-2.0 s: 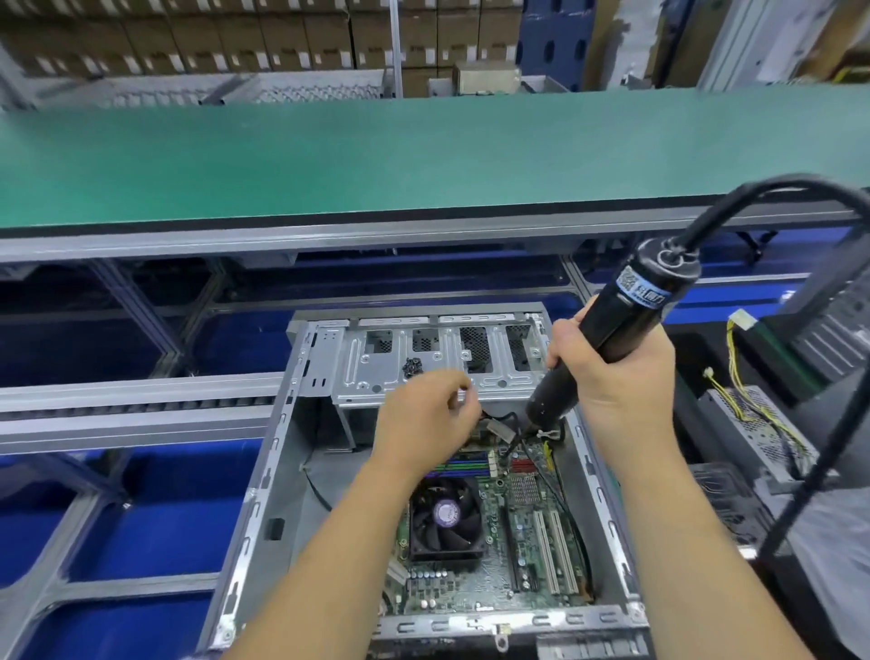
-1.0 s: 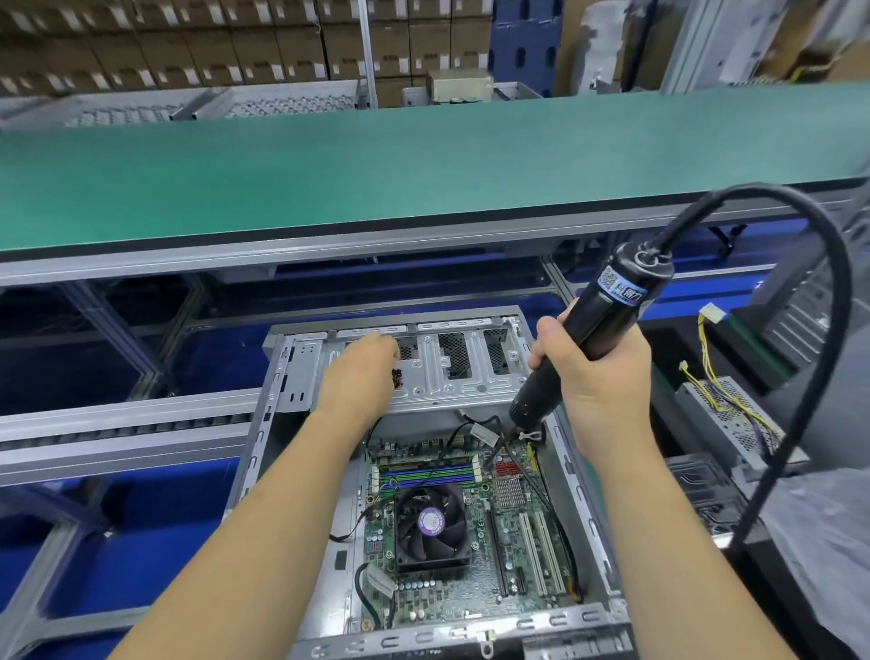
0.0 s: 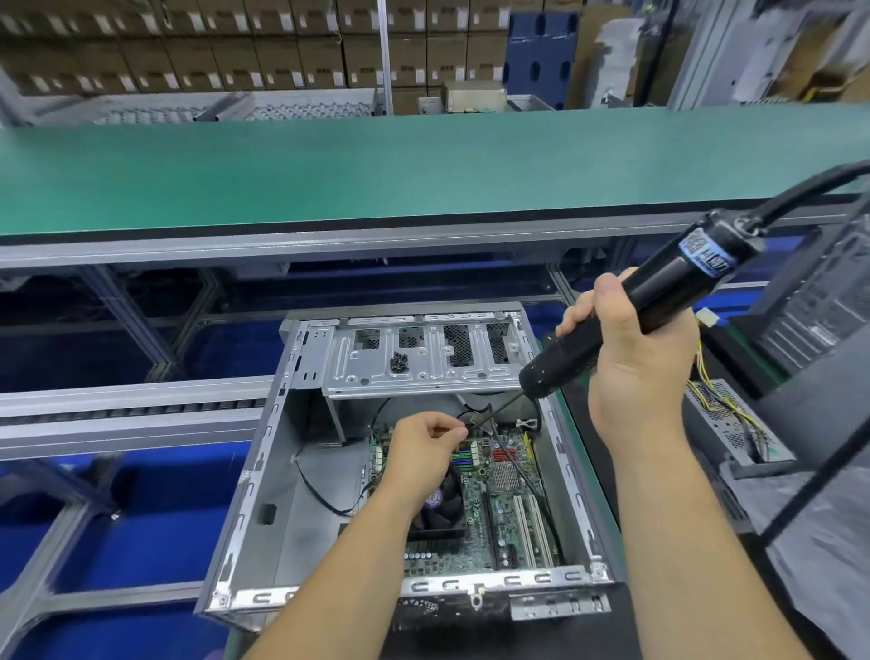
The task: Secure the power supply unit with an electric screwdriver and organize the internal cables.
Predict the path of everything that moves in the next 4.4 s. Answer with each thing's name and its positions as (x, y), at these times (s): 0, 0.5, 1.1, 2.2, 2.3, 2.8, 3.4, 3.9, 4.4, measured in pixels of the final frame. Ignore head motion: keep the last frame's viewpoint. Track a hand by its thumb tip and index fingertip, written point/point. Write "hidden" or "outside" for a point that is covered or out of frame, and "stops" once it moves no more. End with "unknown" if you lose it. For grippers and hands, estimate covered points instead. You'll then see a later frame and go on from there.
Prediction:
black electric screwdriver: (636, 305) (659, 311) (657, 310) (615, 307) (606, 306) (673, 232) (552, 327) (536, 337) (527, 347)
black internal cable: (525, 479) (525, 479) (525, 479) (525, 479) (525, 479) (525, 479) (520, 515) (493, 532) (491, 528)
left hand: (464, 430)/(467, 431) (467, 434)/(469, 439) (465, 435)/(472, 436) (468, 435)/(472, 435) (471, 437)/(474, 439) (542, 414)/(531, 422) (505, 456)/(508, 457) (484, 479)/(475, 479) (477, 483)/(483, 485)
right hand: (600, 275)/(609, 294) (618, 277)/(623, 296) (616, 281)/(624, 301) (555, 303)/(564, 313) (544, 305)/(555, 309) (584, 239)/(609, 258) (499, 334)/(530, 332) (489, 343)/(518, 340) (482, 353)/(509, 345)

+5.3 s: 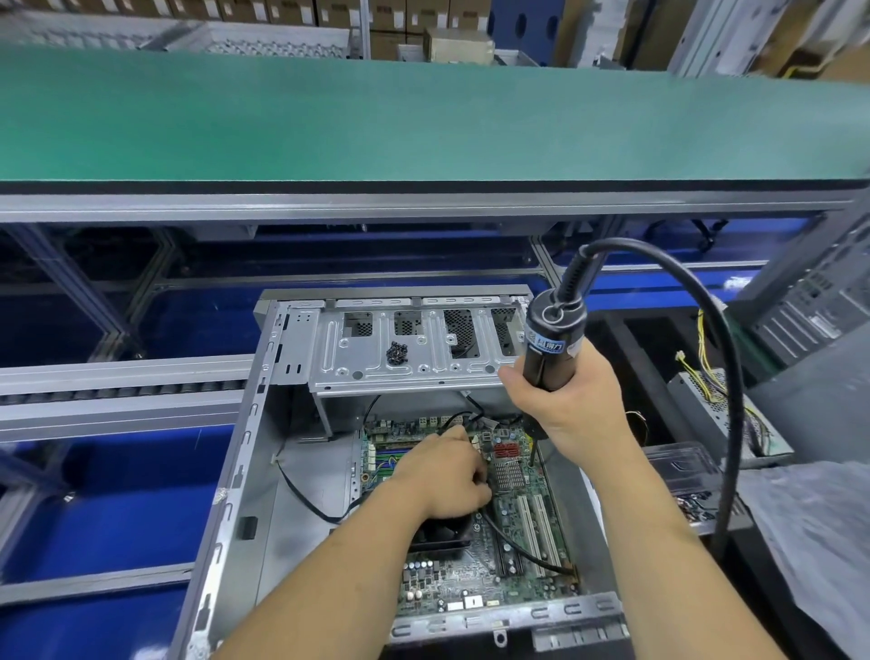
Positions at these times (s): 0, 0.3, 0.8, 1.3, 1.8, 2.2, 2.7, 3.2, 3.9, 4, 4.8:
black electric screwdriver: (549, 363) (548, 369) (565, 352) (584, 343) hidden (733, 456) (608, 509) (621, 527) (646, 562) (651, 568) (651, 568)
open metal computer case: (406, 463) (406, 463) (406, 463) (406, 463) (406, 463) (406, 463) (406, 463) (424, 466) (389, 477) (393, 477) (391, 459)
black internal cable: (495, 528) (496, 528) (493, 526) (480, 513) stops
left hand: (484, 491)/(473, 497) (484, 489)/(478, 494) (487, 482)/(479, 492) (393, 335)/(400, 313) (390, 362)/(380, 313) (502, 423)/(495, 375) (535, 435)/(525, 398) (359, 406)/(350, 346) (290, 479)/(275, 394) (305, 443)/(298, 366) (375, 427)/(353, 371)
right hand: (503, 373)/(522, 363) (503, 379)/(519, 371) (507, 367)/(533, 362) (522, 338)/(542, 346) (856, 170)/(801, 206) (672, 373)/(719, 390) (567, 479)/(576, 474) (570, 468)/(577, 462) (514, 387)/(521, 373) (496, 449)/(511, 398) (534, 466)/(575, 407)

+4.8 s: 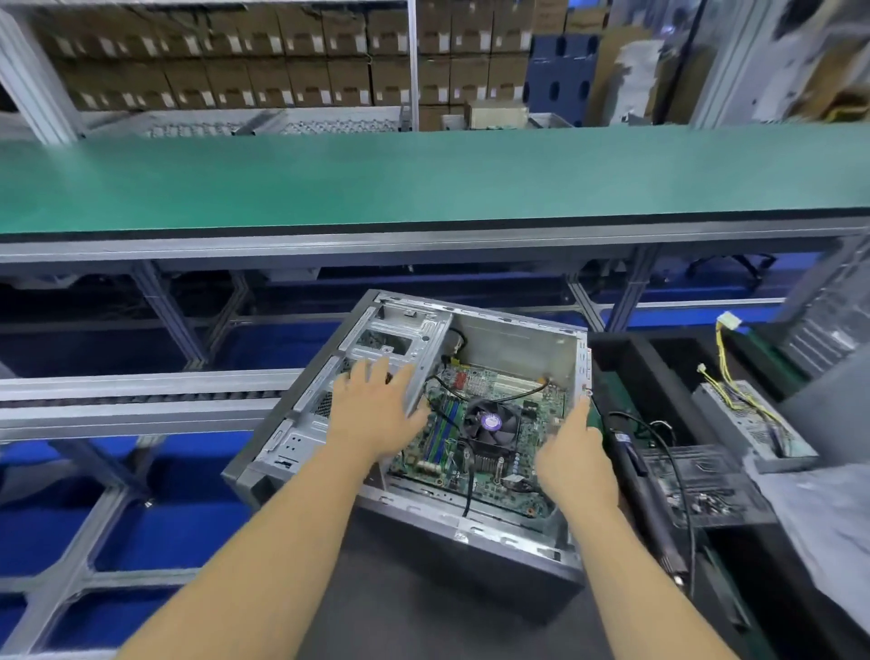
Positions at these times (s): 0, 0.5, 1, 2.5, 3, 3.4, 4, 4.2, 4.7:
black electric screwdriver: (644, 499) (644, 499) (644, 499) hidden (644, 498) (648, 460) (696, 399) (663, 364) (628, 322)
open metal computer case: (438, 429) (432, 434) (437, 445) (465, 457) (474, 459) stops
left hand: (426, 404)/(408, 363) (425, 432)/(388, 377) (426, 370)/(420, 406) (467, 421)/(443, 450) (504, 411)/(494, 435) (507, 472)/(502, 471) (507, 449)/(502, 456) (506, 406)/(513, 416) (470, 406)/(474, 419)
right hand: (557, 444)/(592, 395) (566, 400)/(545, 351) (471, 464)/(506, 503) (582, 395)/(576, 408) (626, 479)/(629, 450) (616, 438)/(646, 394) (650, 349)/(659, 335) (633, 310)/(642, 316) (607, 275)/(613, 290)

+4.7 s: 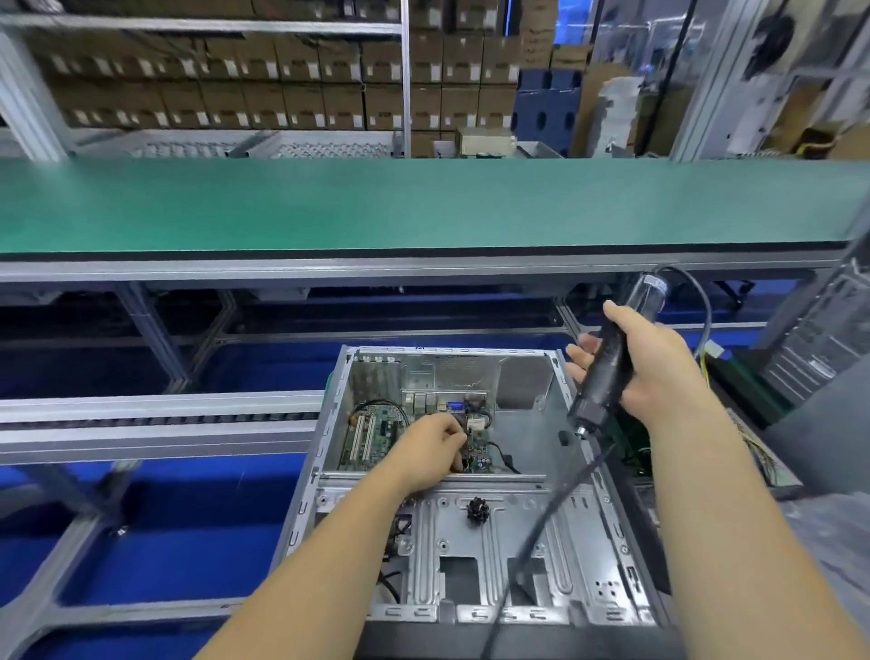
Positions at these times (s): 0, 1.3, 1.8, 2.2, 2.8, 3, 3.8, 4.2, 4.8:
black electric screwdriver: (616, 354) (657, 312) (625, 388) (665, 403) (671, 322) (655, 322) (658, 322) (657, 322) (627, 300)
open metal computer case: (462, 486) (462, 486) (453, 510) (464, 530) (464, 523) stops
left hand: (460, 435)/(464, 448) (476, 475)/(472, 487) (502, 473)/(493, 480) (526, 508)/(521, 510) (479, 426)/(482, 419) (475, 428)/(481, 420) (474, 425)/(478, 417) (473, 424)/(477, 417) (478, 425)/(485, 422)
right hand: (595, 307)/(600, 322) (641, 281)/(690, 269) (616, 356)/(650, 357) (654, 371)/(691, 374) (649, 289)/(686, 288) (633, 288)/(669, 288) (639, 289)/(674, 288) (639, 289)/(672, 288) (582, 284)/(612, 279)

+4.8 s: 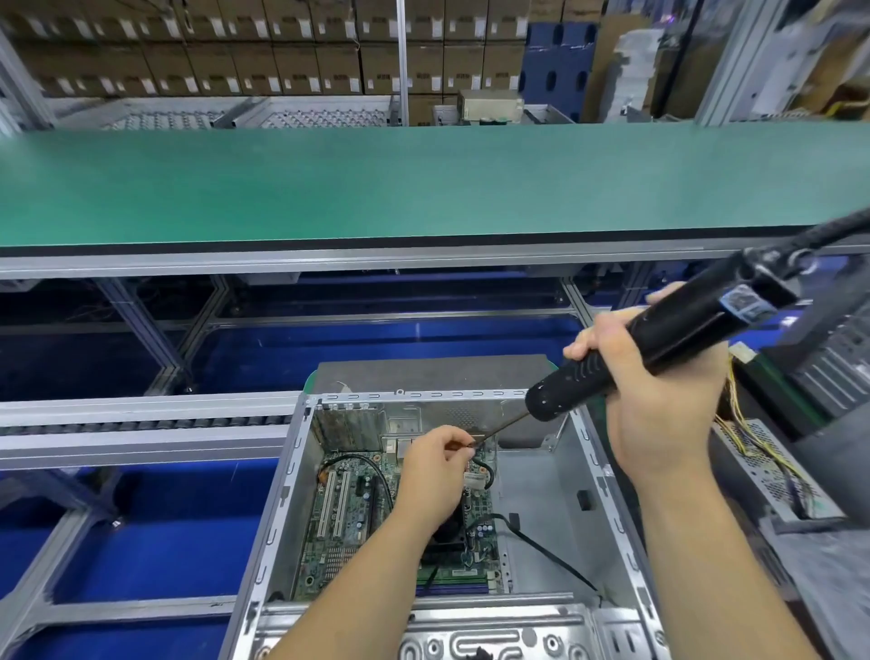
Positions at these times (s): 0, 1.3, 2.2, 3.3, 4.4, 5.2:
black electric screwdriver: (659, 337) (588, 351) (567, 354) (556, 359) (625, 331) (625, 332)
left hand: (467, 449)/(475, 446) (497, 500)/(492, 462) (470, 477)/(471, 474) (471, 474)/(470, 476) (481, 452)/(482, 452) (475, 456)/(478, 428)
right hand: (595, 308)/(638, 303) (545, 346)/(554, 351) (530, 347)/(542, 351) (516, 355)/(529, 355) (587, 319)/(607, 313) (587, 319)/(604, 316)

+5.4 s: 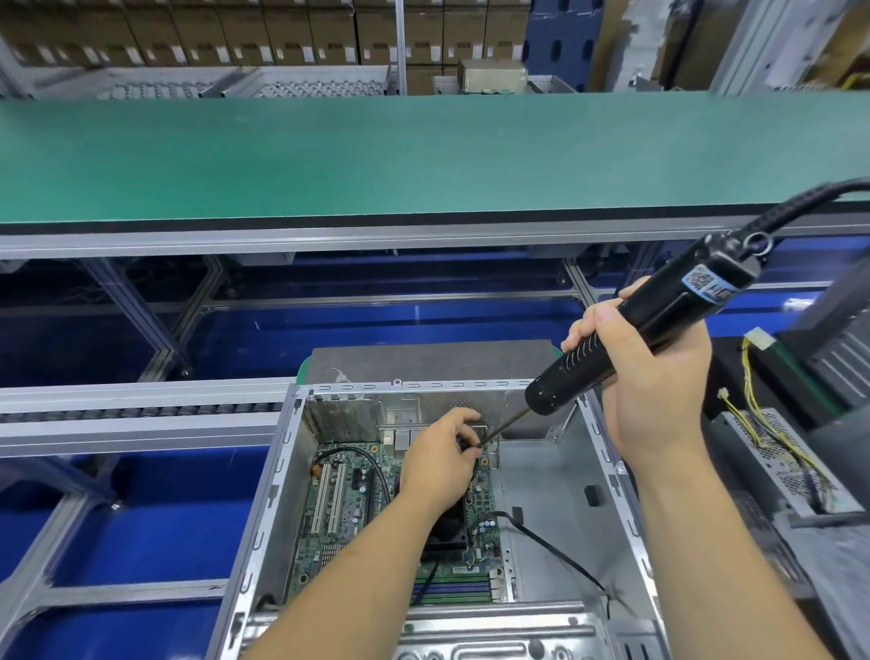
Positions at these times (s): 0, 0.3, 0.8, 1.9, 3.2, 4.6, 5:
black electric screwdriver: (643, 323) (644, 323) (641, 322) (640, 325) (619, 328) (576, 347) (570, 348)
left hand: (477, 450)/(482, 420) (472, 450)/(483, 424) (472, 451)/(482, 425) (470, 452)/(482, 429) (491, 449)/(502, 428) (481, 478)/(476, 461) (481, 479)/(475, 459)
right hand: (601, 307)/(621, 302) (599, 308)/(620, 302) (601, 308)/(620, 304) (597, 309)/(619, 303) (564, 325)/(575, 321) (535, 346)/(538, 354) (529, 347)/(535, 356)

